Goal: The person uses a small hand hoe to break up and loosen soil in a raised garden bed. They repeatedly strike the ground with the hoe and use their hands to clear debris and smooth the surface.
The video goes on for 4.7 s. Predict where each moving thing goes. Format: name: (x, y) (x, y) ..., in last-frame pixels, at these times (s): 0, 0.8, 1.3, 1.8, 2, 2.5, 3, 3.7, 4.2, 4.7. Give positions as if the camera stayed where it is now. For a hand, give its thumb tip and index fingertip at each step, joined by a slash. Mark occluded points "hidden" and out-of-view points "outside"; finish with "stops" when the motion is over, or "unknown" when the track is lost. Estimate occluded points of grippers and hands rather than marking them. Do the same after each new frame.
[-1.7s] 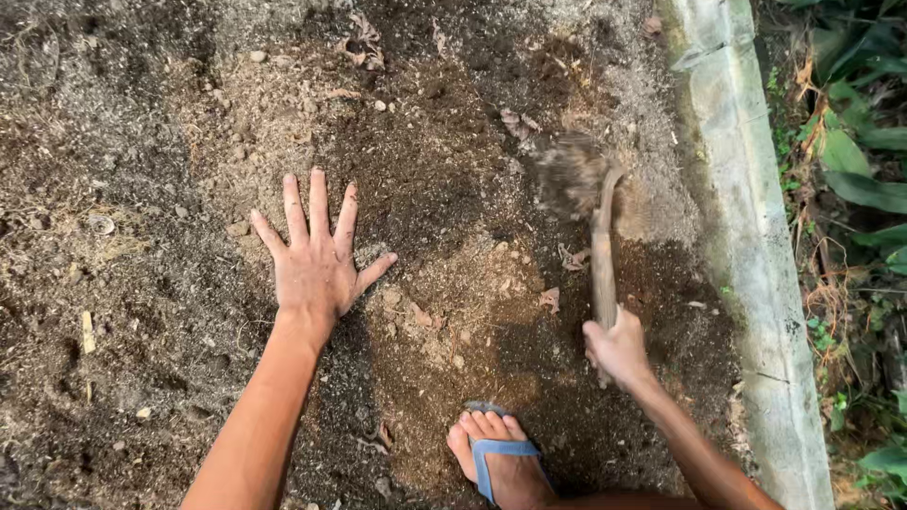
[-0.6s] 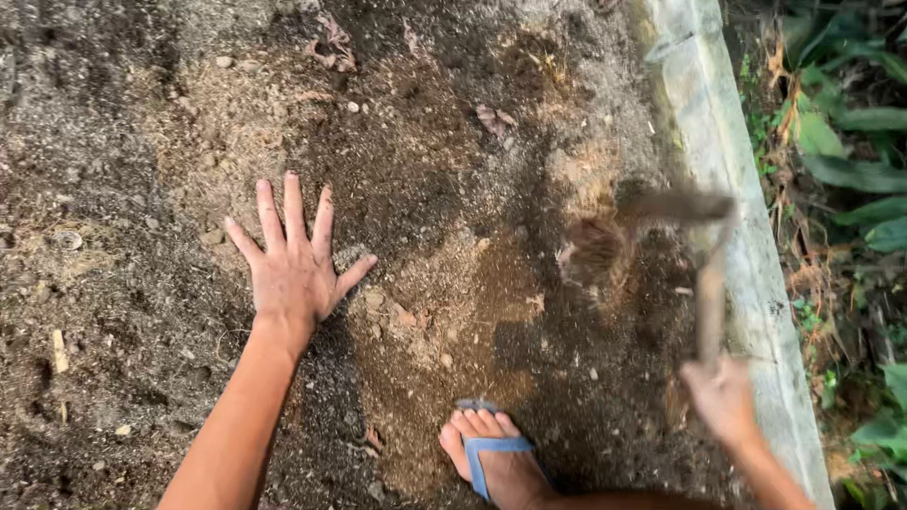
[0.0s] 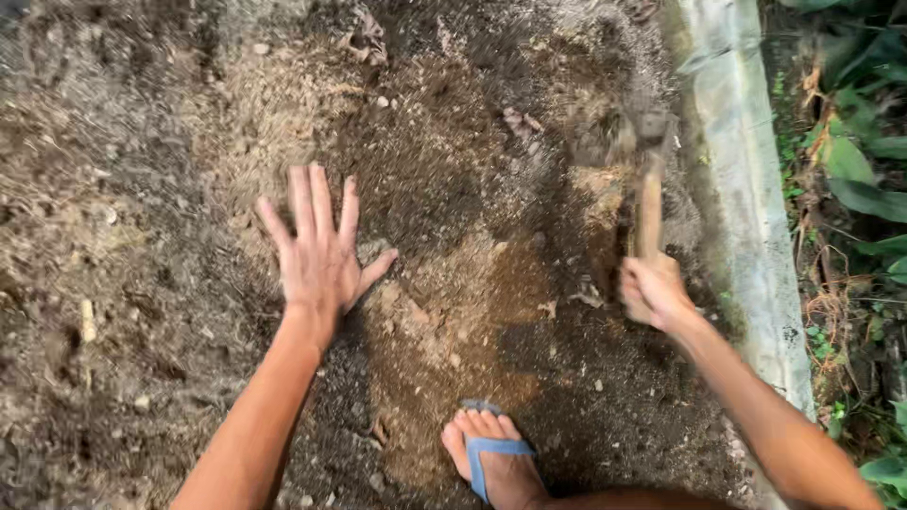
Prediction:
small hand hoe with wooden handle: (651, 191) (726, 93) (597, 95) (654, 111) (648, 182) (631, 181) (839, 171) (835, 196) (635, 254) (673, 286)
left hand: (391, 256)/(348, 185) (420, 246)/(383, 189) stops
right hand: (617, 264)/(626, 267) (455, 426)/(465, 419) (456, 431)/(464, 420) (530, 263)/(538, 272) (618, 235)/(628, 244) (601, 244)/(601, 247) (732, 260)/(729, 266) (722, 282)/(727, 295) (636, 360)/(635, 355) (637, 343)/(638, 347)

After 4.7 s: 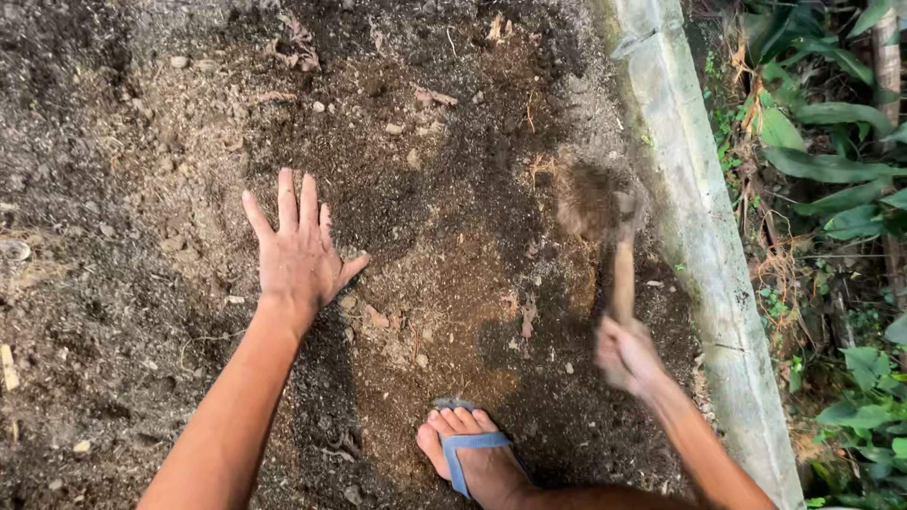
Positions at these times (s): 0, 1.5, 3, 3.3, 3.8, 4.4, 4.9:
small hand hoe with wooden handle: (624, 258) (665, 125) (519, 146) (487, 81) (643, 243) (465, 131) (573, 200)
left hand: (365, 252)/(325, 193) (364, 252)/(323, 195) (362, 105)/(330, 78) (399, 209)/(368, 157) (375, 249)/(337, 176) (397, 306)/(389, 247) (402, 271)/(383, 222)
right hand: (597, 318)/(597, 321) (593, 228)/(594, 234) (530, 194)/(521, 227) (498, 106)/(496, 145) (652, 273)/(652, 304) (481, 174)/(490, 204) (571, 252)/(571, 284)

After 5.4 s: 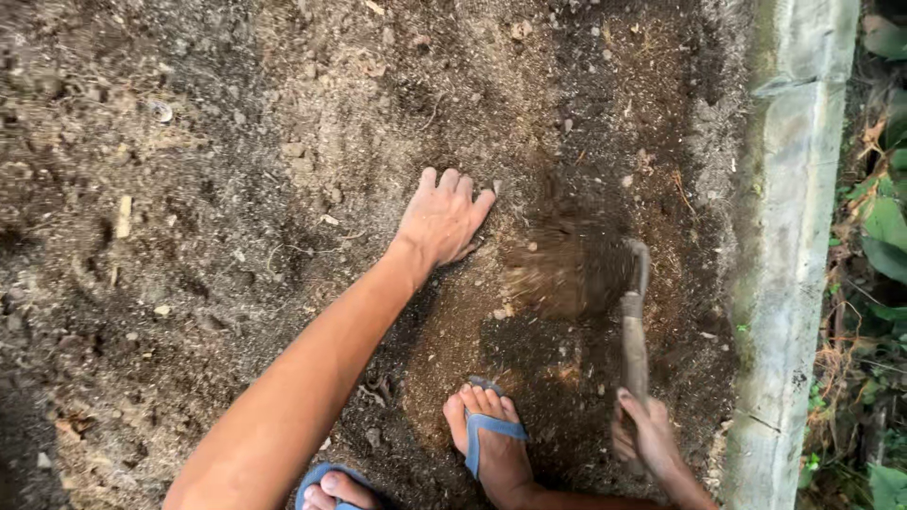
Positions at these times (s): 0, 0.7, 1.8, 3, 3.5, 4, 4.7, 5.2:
small hand hoe with wooden handle: (633, 326) (639, 225) (639, 225) (639, 225) (639, 225) (715, 314) (584, 232) (532, 26)
left hand: (473, 233)/(484, 186) (503, 288)/(516, 276) (479, 312)/(469, 290) (465, 298)/(478, 282) (433, 295)/(447, 222) (464, 342)/(477, 269) (430, 177)/(457, 165) (279, 99)/(234, 38)
right hand: (628, 389)/(622, 411) (531, 280)/(537, 237) (568, 254)/(555, 265) (523, 271)/(518, 236) (623, 258)/(663, 252) (693, 342)/(693, 355) (593, 260)/(595, 256) (538, 50)/(539, 83)

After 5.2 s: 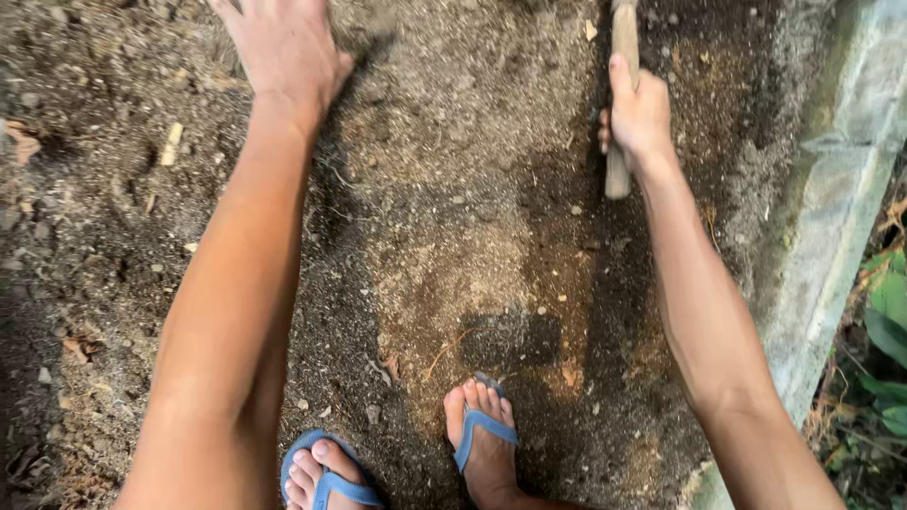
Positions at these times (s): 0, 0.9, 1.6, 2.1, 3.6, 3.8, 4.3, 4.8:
small hand hoe with wooden handle: (624, 31) (676, 237) (659, 294) (698, 72) (820, 187) (780, 182) (730, 288) (622, 157)
left hand: (347, 56)/outside (560, 242)/(543, 151) (562, 266)/(582, 260) (531, 117)/(534, 27) (538, 278)/(545, 220) (523, 251)/(529, 184) (411, 145)/(390, 74) (306, 150)/(247, 67)
right hand: (615, 57)/(607, 91) (672, 276)/(681, 266) (640, 331)/(640, 334) (662, 106)/(667, 97) (780, 211)/(784, 206) (741, 212)/(746, 206) (692, 301)/(698, 306) (597, 241)/(601, 205)

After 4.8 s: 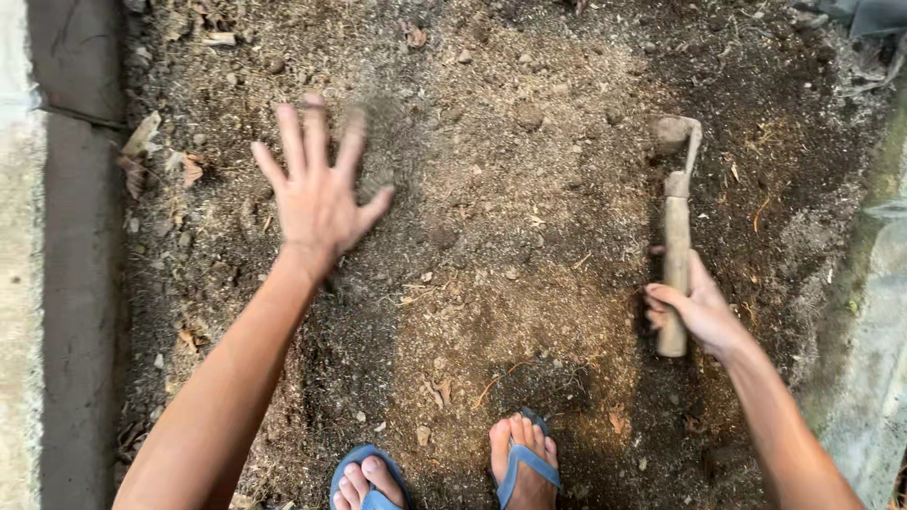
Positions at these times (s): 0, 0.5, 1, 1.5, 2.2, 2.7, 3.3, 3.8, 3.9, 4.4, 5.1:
small hand hoe with wooden handle: (677, 213) (762, 53) outside (675, 27) (685, 57) outside outside (639, 75) (668, 62) outside outside
left hand: (397, 189)/(361, 122) (374, 171)/(326, 91) (375, 172)/(333, 88) (370, 167)/(328, 83) (379, 167)/(340, 84) (374, 168)/(336, 88) (373, 167)/(335, 86) (371, 171)/(332, 89) (373, 167)/(333, 86) (373, 161)/(335, 79) (373, 167)/(331, 88)
right hand: (649, 290)/(654, 257) outside (683, 58)/(700, 49) (629, 92)/(641, 75) (643, 111)/(641, 107) outside outside (623, 150)/(625, 128) (656, 140)/(662, 113) outside outside

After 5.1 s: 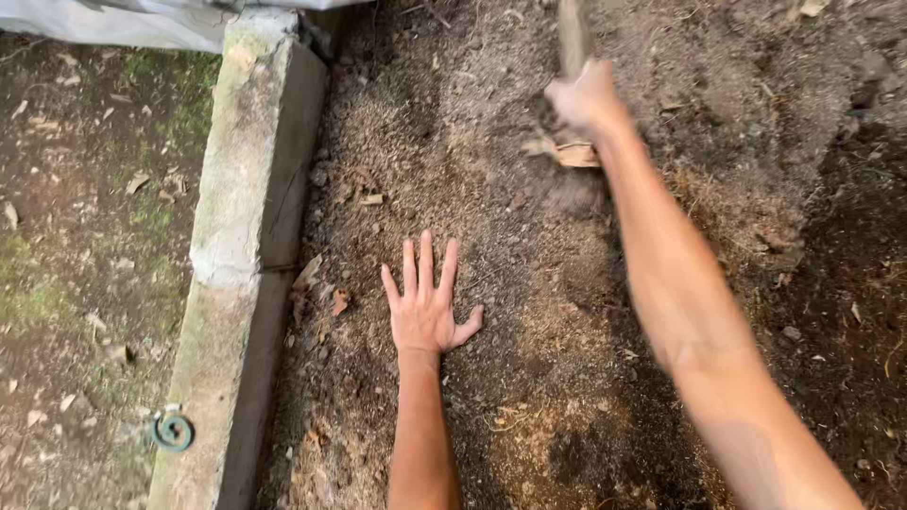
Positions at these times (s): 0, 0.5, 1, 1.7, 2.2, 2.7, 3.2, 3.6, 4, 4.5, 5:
small hand hoe with wooden handle: (572, 31) (656, 92) (513, 113) (562, 40) (705, 55) (616, 141) (855, 280) (867, 353) (866, 378) stops
bunch of dried leaves and stalks: (570, 152) (643, 301) (643, 301) (643, 301) (643, 301) (643, 301) (643, 301) (643, 301) (670, 359) (762, 255) (739, 387)
small clump of dry roots: hidden hidden hidden hidden hidden (569, 56) (594, 159) (594, 159) (636, 207) (612, 361) (561, 380)
left hand: (478, 304)/(451, 243) (478, 302)/(451, 238) (477, 302)/(450, 238) (475, 301)/(450, 238) (477, 300)/(453, 239) (476, 300)/(452, 238) (477, 301)/(453, 242) (512, 248)/(471, 203) (630, 241)/(619, 194) (614, 361)/(593, 336) (555, 376)/(545, 376)
right hand: (559, 96)/(587, 75) (674, 176)/(676, 159) (541, 180)/(536, 157) (564, 114)/(565, 92) (712, 130)/(719, 126) (632, 213)/(631, 203) (798, 367)/(809, 369) (819, 380)/(843, 376) (626, 336)/(639, 322) (715, 218)/(746, 182) (700, 332)/(693, 332)

